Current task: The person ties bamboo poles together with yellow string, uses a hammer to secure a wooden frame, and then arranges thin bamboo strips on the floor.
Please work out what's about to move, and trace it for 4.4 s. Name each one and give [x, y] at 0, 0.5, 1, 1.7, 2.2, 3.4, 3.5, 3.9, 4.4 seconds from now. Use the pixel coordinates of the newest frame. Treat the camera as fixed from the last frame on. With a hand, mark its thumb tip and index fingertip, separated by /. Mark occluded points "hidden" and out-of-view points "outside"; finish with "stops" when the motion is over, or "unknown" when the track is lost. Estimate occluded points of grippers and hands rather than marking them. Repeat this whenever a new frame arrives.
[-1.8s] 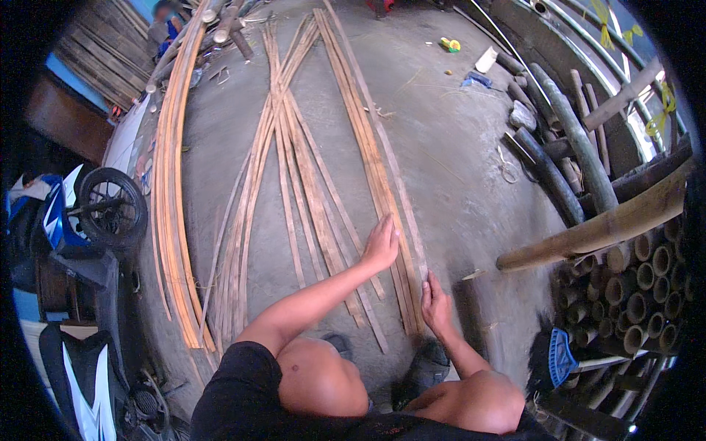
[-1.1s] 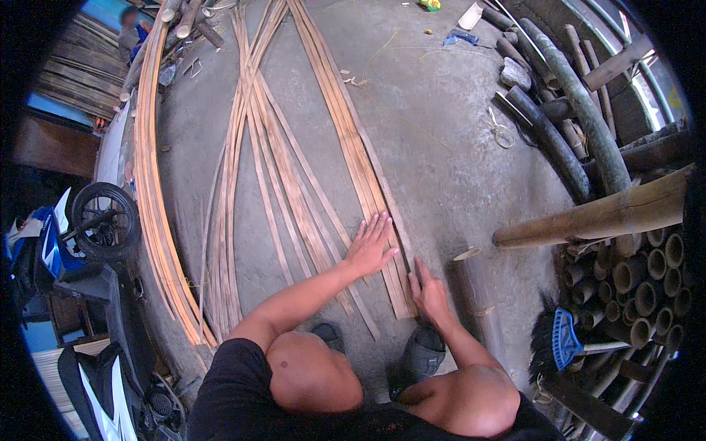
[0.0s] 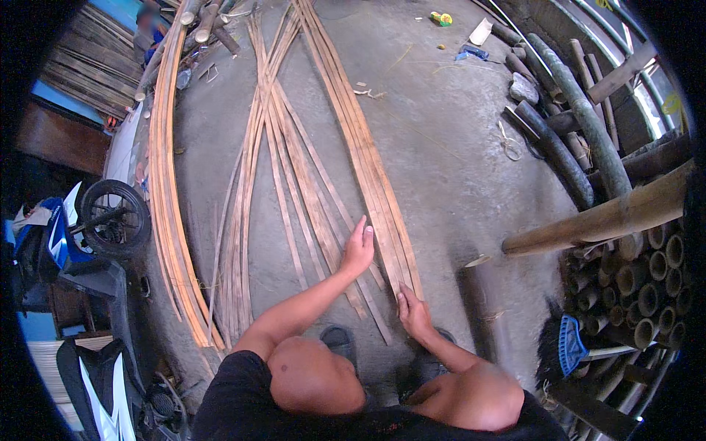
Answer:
thin bamboo strip: hidden hidden hidden [253, 159] [251, 170] [321, 154] [329, 152] [341, 155] [348, 157]
left hand: [372, 229]/[364, 215] [381, 237]/[372, 217] [382, 237]/[375, 217] [312, 223]/[296, 218] [251, 259]/[246, 258] [350, 230]/[355, 232] [362, 235]/[367, 237] [384, 241]/[386, 243] [376, 239]/[371, 230]
right hand: [401, 295]/[401, 284] [396, 292]/[401, 276] [401, 307]/[407, 284] [401, 303]/[405, 278] [404, 301]/[408, 277] [401, 301]/[403, 277] [401, 301]/[404, 277] [392, 307]/[401, 289] [388, 293]/[388, 281]

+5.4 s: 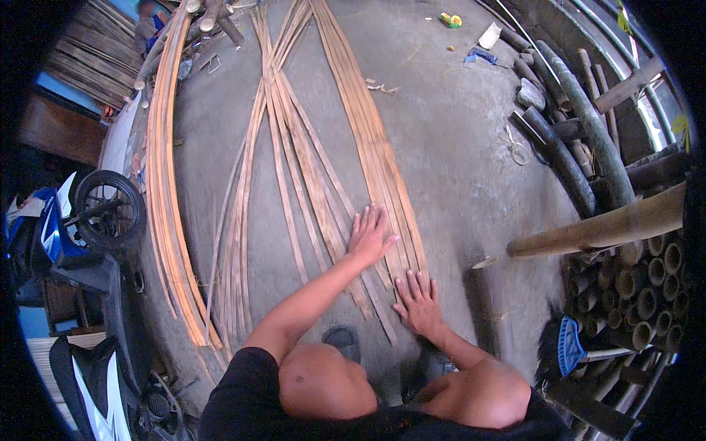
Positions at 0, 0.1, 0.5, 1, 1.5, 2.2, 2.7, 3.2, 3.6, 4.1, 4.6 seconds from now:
thin bamboo strip: [278, 163] [278, 163] [278, 163] [278, 163] [283, 170] [369, 151] [365, 150] [371, 149] [369, 150] [363, 153] [415, 150]
left hand: [397, 236]/[382, 207] [400, 237]/[386, 206] [374, 209]/[359, 190] [293, 219]/[295, 219] [301, 221]/[295, 221] [386, 225]/[379, 209] [393, 239]/[383, 222] [389, 232]/[376, 214] [390, 234]/[375, 217] [385, 235]/[377, 226] [417, 242]/[411, 217]
right hand: [396, 305]/[399, 279] [398, 303]/[401, 278] [413, 288]/[417, 263] [396, 295]/[402, 269] [387, 309]/[390, 285] [405, 299]/[408, 286] [408, 293]/[411, 279] [403, 283]/[405, 264] [402, 283]/[405, 262] [402, 295]/[406, 276] [446, 254]/[447, 242]

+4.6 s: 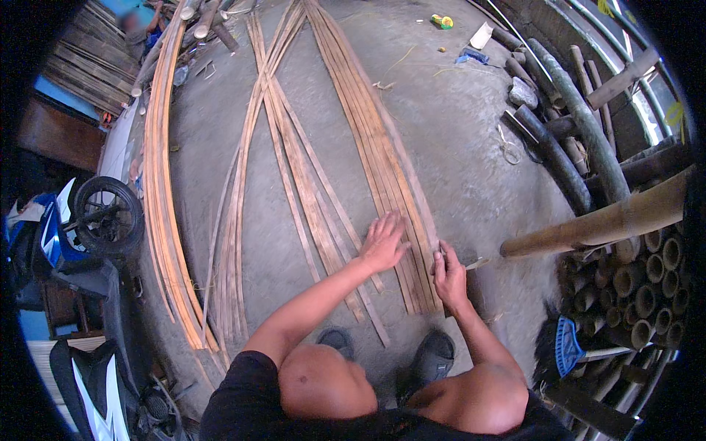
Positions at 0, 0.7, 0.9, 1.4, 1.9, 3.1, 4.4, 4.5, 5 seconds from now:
thin bamboo strip: [402, 152] [401, 152] [400, 153] [396, 152] [380, 165] [247, 180] [268, 163] [253, 168] [264, 172]
thin bamboo strip: hidden hidden hidden hidden [306, 173] [315, 181] [323, 155] [326, 149] [349, 151]
left hand: [409, 244]/[403, 219] [419, 258]/[417, 228] [418, 258]/[416, 228] [418, 260]/[415, 232] [361, 230]/[351, 213] [262, 234]/[266, 237] [290, 227]/[296, 232] [275, 225]/[282, 229] [291, 237]/[291, 234]
right hand: [438, 256]/[439, 244] [434, 254]/[437, 246] [431, 254]/[436, 244] [426, 253]/[428, 237] [416, 268]/[419, 258] [357, 297]/[361, 289] [361, 287]/[364, 281] [371, 288]/[375, 282] [393, 278]/[396, 271]

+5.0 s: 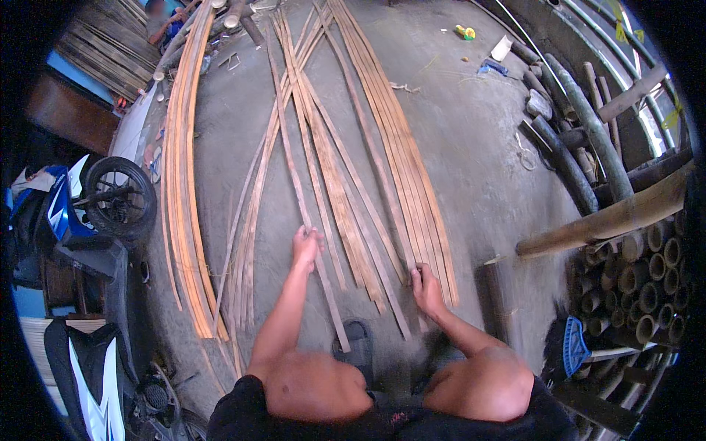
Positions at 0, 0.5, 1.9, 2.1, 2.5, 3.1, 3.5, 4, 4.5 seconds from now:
thin bamboo strip: [290, 163] [294, 174] [297, 176] [290, 177] [292, 169] [292, 169] [292, 169] [293, 171] [324, 153]
thin bamboo strip: [375, 149] [379, 175] [391, 176] [386, 161] [418, 154] [418, 147] stops
left hand: [314, 228]/[314, 227] [315, 229]/[311, 228] [316, 232]/[316, 233] [312, 232]/[299, 228] [398, 222]/[387, 196] [434, 248]/[431, 218] [434, 243]/[425, 214] [322, 234]/[301, 222] [351, 209]/[342, 198]
right hand: [414, 271]/[417, 266] [417, 274]/[409, 268] [417, 272]/[407, 275] [423, 273]/[422, 269] [443, 272]/[447, 261] [451, 264]/[453, 250] [446, 254]/[447, 241] [444, 257]/[448, 237] [380, 295]/[385, 268]

